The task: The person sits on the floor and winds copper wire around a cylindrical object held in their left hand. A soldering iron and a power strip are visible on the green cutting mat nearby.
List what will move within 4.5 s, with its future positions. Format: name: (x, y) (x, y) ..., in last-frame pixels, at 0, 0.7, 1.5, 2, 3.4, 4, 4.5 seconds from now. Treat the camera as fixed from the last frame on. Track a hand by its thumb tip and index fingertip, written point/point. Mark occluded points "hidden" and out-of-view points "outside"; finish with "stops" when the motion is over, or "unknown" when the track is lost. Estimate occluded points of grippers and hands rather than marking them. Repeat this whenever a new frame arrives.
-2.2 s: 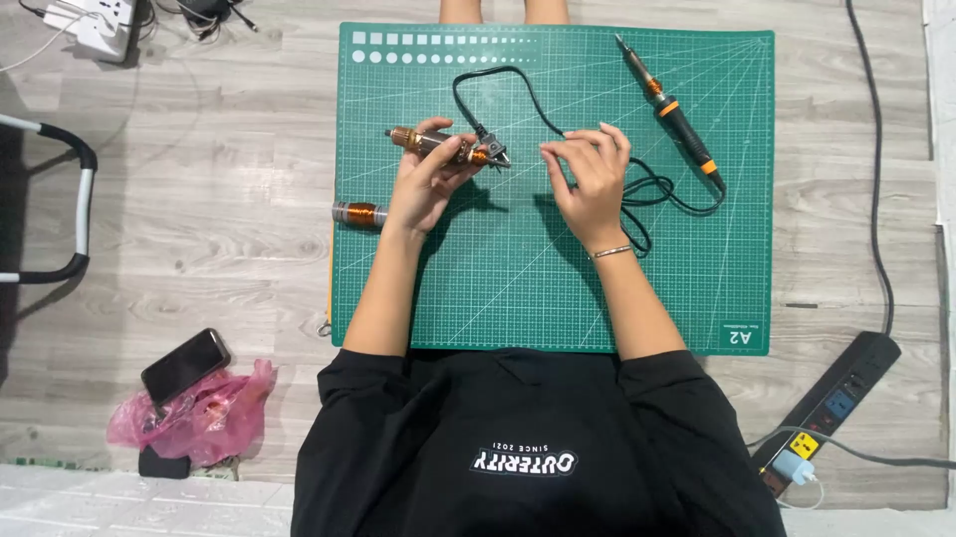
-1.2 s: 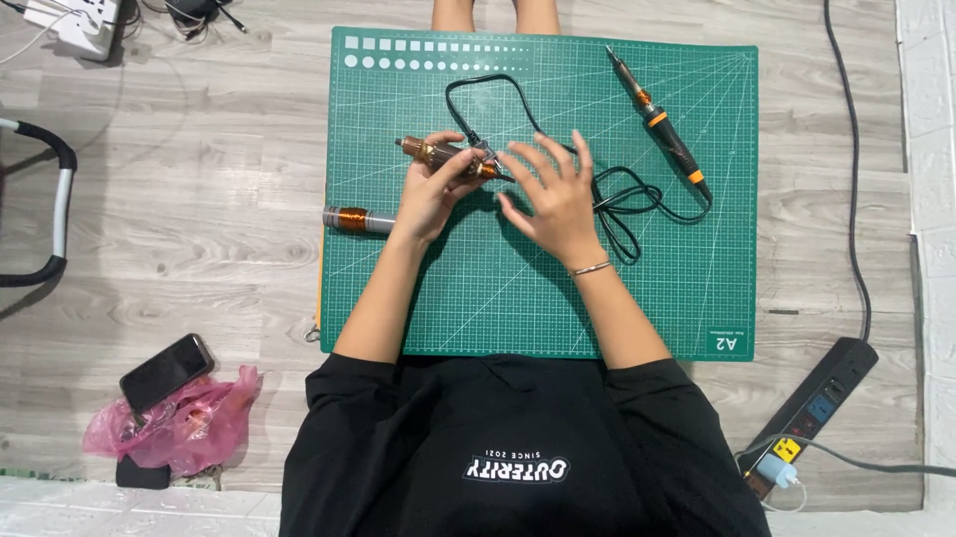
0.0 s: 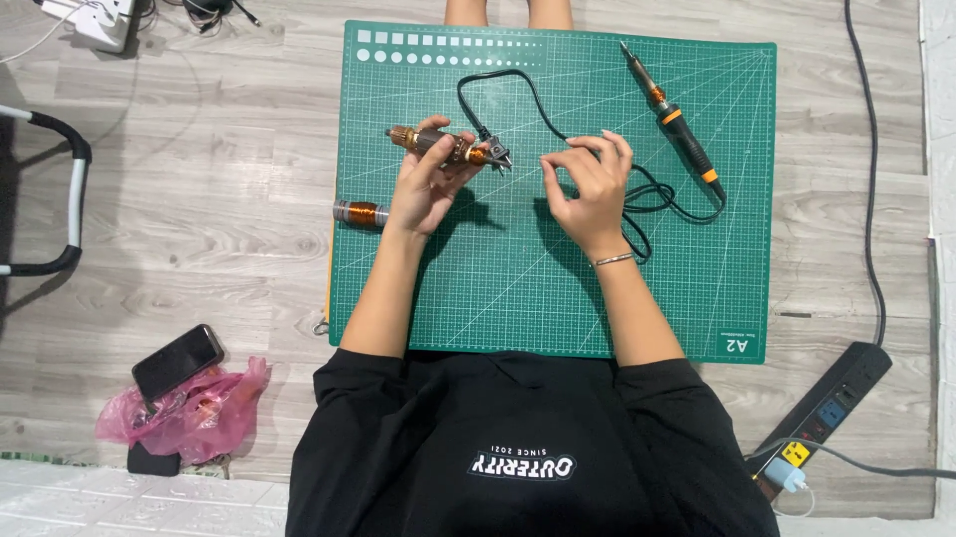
motor armature with copper winding: (442, 146) (419, 138) (463, 155) (459, 153) (422, 139) (410, 129) (417, 134)
left hand: (445, 138)/(441, 121) (434, 125)/(418, 113) (479, 149)/(469, 133) (473, 150)/(465, 132) (430, 130)/(422, 117) (413, 120)/(407, 108) (423, 122)/(413, 113)
right hand: (544, 158)/(544, 158) (552, 152)/(549, 148) (513, 174)/(515, 162) (535, 164)/(528, 154) (586, 146)/(577, 144) (634, 125)/(624, 123) (651, 115)/(643, 112)

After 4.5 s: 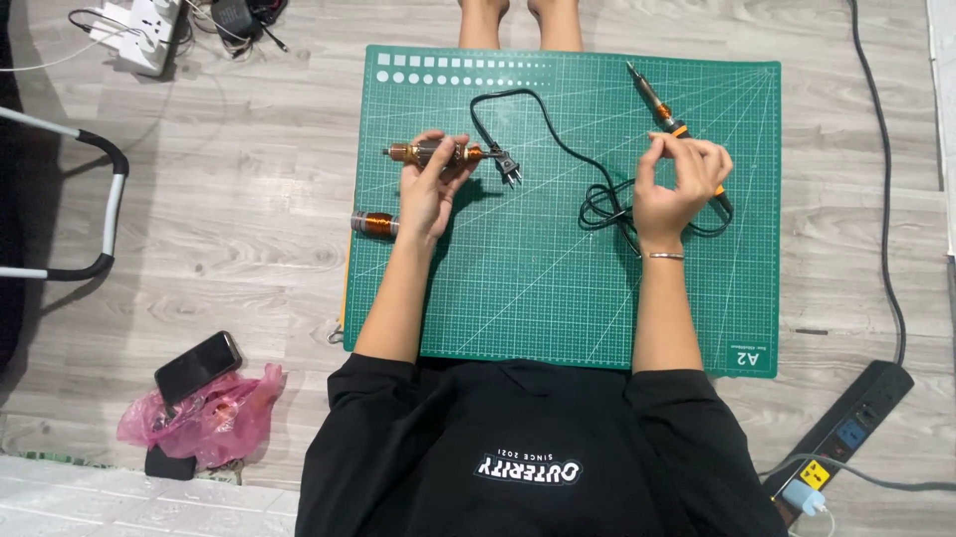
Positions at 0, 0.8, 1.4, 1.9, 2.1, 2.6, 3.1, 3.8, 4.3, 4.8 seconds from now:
motor armature with copper winding: (438, 152) (453, 159) (462, 164) (467, 164) (467, 164) (468, 163) (467, 165) (429, 147) (417, 145) (419, 143)
left hand: (443, 141)/(435, 134) (469, 150)/(457, 139) (471, 156)/(464, 144) (479, 158)/(472, 146) (479, 157)/(473, 145) (484, 158)/(473, 146) (489, 158)/(476, 148) (438, 135)/(426, 127) (425, 131)/(416, 124) (426, 130)/(416, 124)
right hand: (657, 133)/(649, 130) (570, 171)/(568, 125) (528, 188)/(526, 183) (525, 192)/(528, 185) (528, 191)/(528, 187) (534, 179)/(536, 179) (528, 182)/(529, 184) (586, 159)/(583, 165) (606, 154)/(606, 160) (643, 133)/(641, 142)

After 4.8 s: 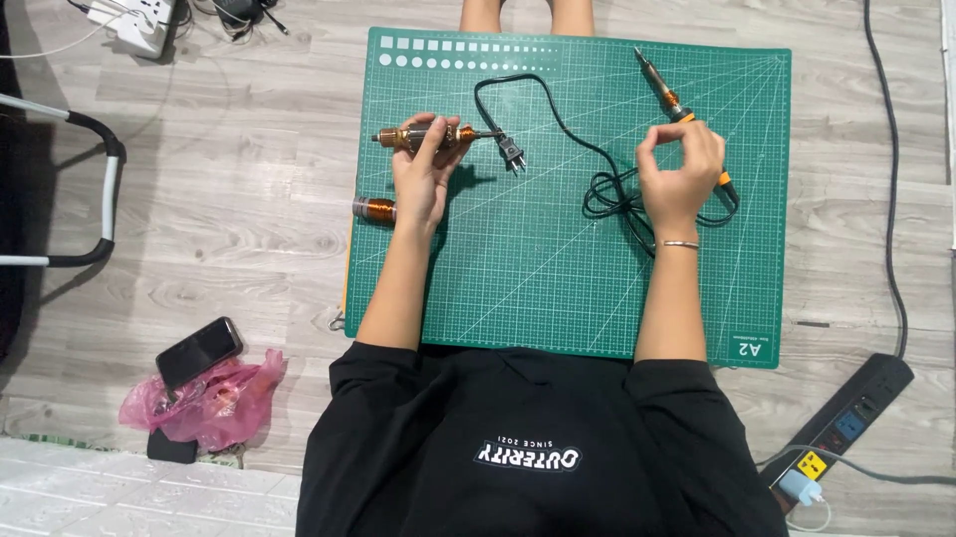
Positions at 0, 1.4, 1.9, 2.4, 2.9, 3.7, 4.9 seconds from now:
motor armature with copper winding: (429, 136) (476, 154) (461, 145) (467, 147) (486, 159) (498, 168) (494, 165)
left hand: (435, 123)/(426, 116) (487, 149)/(479, 135) (467, 137)/(459, 126) (484, 143)/(471, 128) (511, 163)/(498, 146) (528, 176)/(517, 148) (499, 162)/(509, 148)
right hand: (655, 126)/(654, 136) (534, 181)/(535, 161) (539, 180)/(531, 178) (531, 183)/(524, 182) (548, 169)/(536, 170) (554, 175)/(543, 177) (542, 177)/(535, 177)

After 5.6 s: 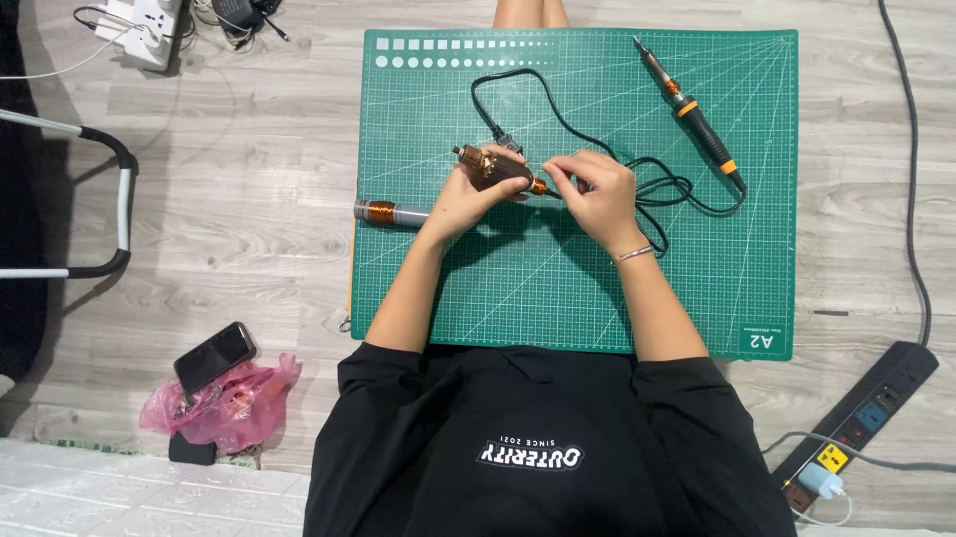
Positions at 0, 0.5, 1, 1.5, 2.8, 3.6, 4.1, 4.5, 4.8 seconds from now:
motor armature with copper winding: (500, 169) (490, 159) (485, 154) (498, 186) (482, 162) (488, 175) (487, 160) (492, 174) (493, 183)
left hand: (526, 181)/(524, 160) (516, 161)/(507, 144) (493, 151)/(499, 139) (521, 208)/(519, 186) (492, 163)/(497, 149) (518, 193)/(511, 171) (495, 155)/(499, 139) (506, 185)/(513, 167) (518, 203)/(519, 180)
right hand: (550, 161)/(546, 164) (532, 172)/(531, 175) (527, 175)/(527, 171) (549, 201)/(544, 202) (530, 185)/(527, 181) (540, 191)/(542, 192) (523, 178)/(526, 177) (542, 203)/(537, 205) (547, 194)/(544, 195)

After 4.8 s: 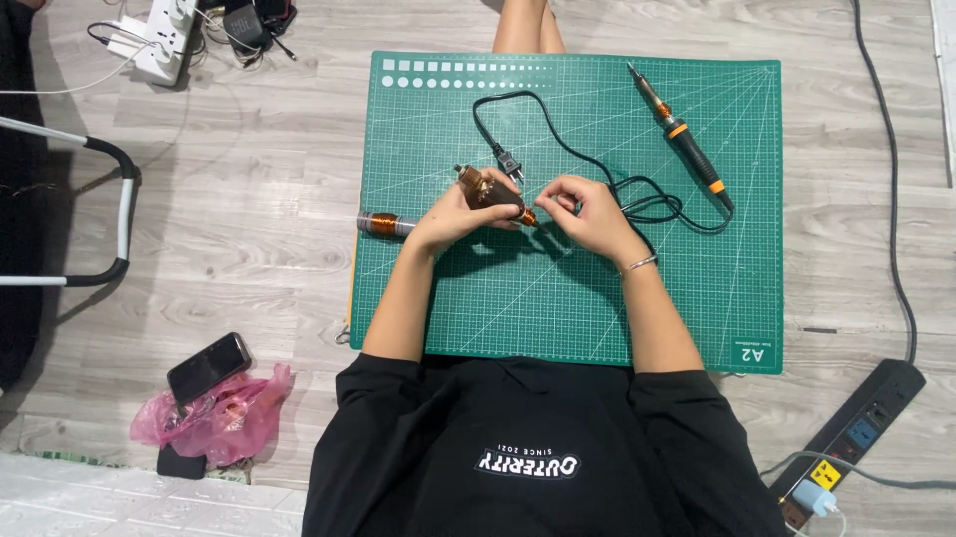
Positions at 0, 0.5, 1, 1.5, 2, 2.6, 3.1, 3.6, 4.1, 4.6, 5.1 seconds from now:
motor armature with copper winding: (493, 194) (492, 186) (491, 174) (498, 174) (507, 187) (501, 189) (495, 178) (491, 172) (505, 198) (493, 179) (482, 172)
left hand: (517, 213)/(518, 191) (517, 201)/(513, 183) (500, 168)/(500, 156) (497, 173)/(510, 165) (523, 201)/(528, 179) (527, 206)/(523, 182) (522, 190)/(513, 168) (500, 171)/(505, 155) (521, 212)/(525, 192) (523, 195)/(515, 173) (491, 173)/(497, 156)
right hand: (545, 205)/(542, 206) (543, 201)/(545, 202) (532, 186)/(528, 189) (536, 186)/(536, 186) (550, 194)/(550, 199) (550, 198)/(549, 201) (542, 196)/(545, 199) (532, 189)/(528, 188) (548, 206)/(548, 211) (545, 197)/(545, 195) (531, 189)/(531, 188)

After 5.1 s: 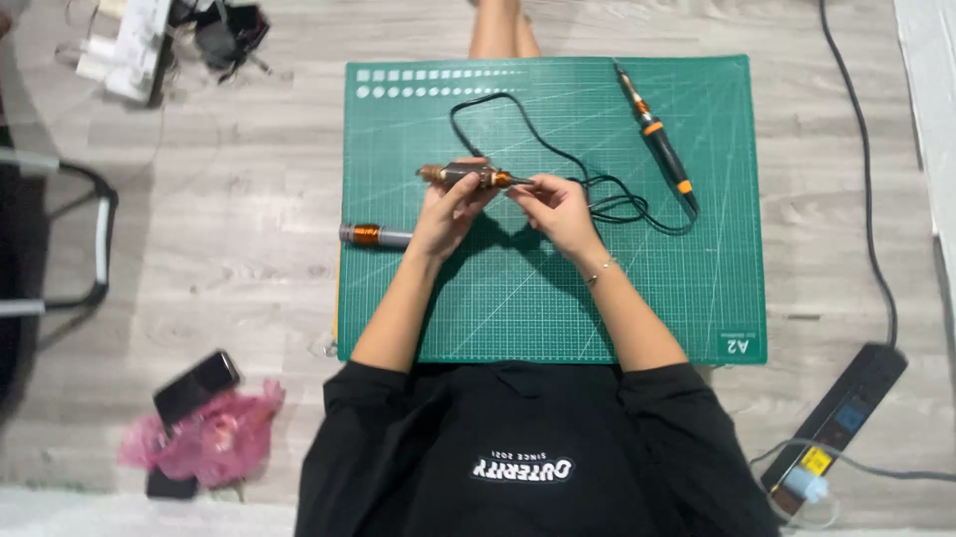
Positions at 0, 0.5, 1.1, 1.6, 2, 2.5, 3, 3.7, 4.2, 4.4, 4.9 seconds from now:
motor armature with copper winding: (466, 176) (487, 209) (465, 175) (473, 187) (478, 193) (475, 184) (482, 194) (490, 192) (486, 188) (475, 179) (389, 150)
left hand: (475, 178)/(481, 161) (506, 229)/(507, 206) (496, 179)/(482, 160) (487, 196)/(494, 178) (505, 210)/(498, 191) (487, 187)/(490, 169) (514, 209)/(502, 190) (509, 205)/(508, 183) (518, 198)/(505, 173) (499, 181)/(489, 161) (383, 151)/(389, 132)
right hand: (514, 193)/(514, 192) (527, 223)/(524, 226) (507, 204)/(507, 204) (519, 205)/(517, 204) (529, 207)/(529, 207) (510, 203)/(509, 205) (526, 212)/(524, 211) (534, 190)/(531, 193) (530, 196)/(526, 195) (518, 198)/(514, 195) (564, 234)/(552, 227)

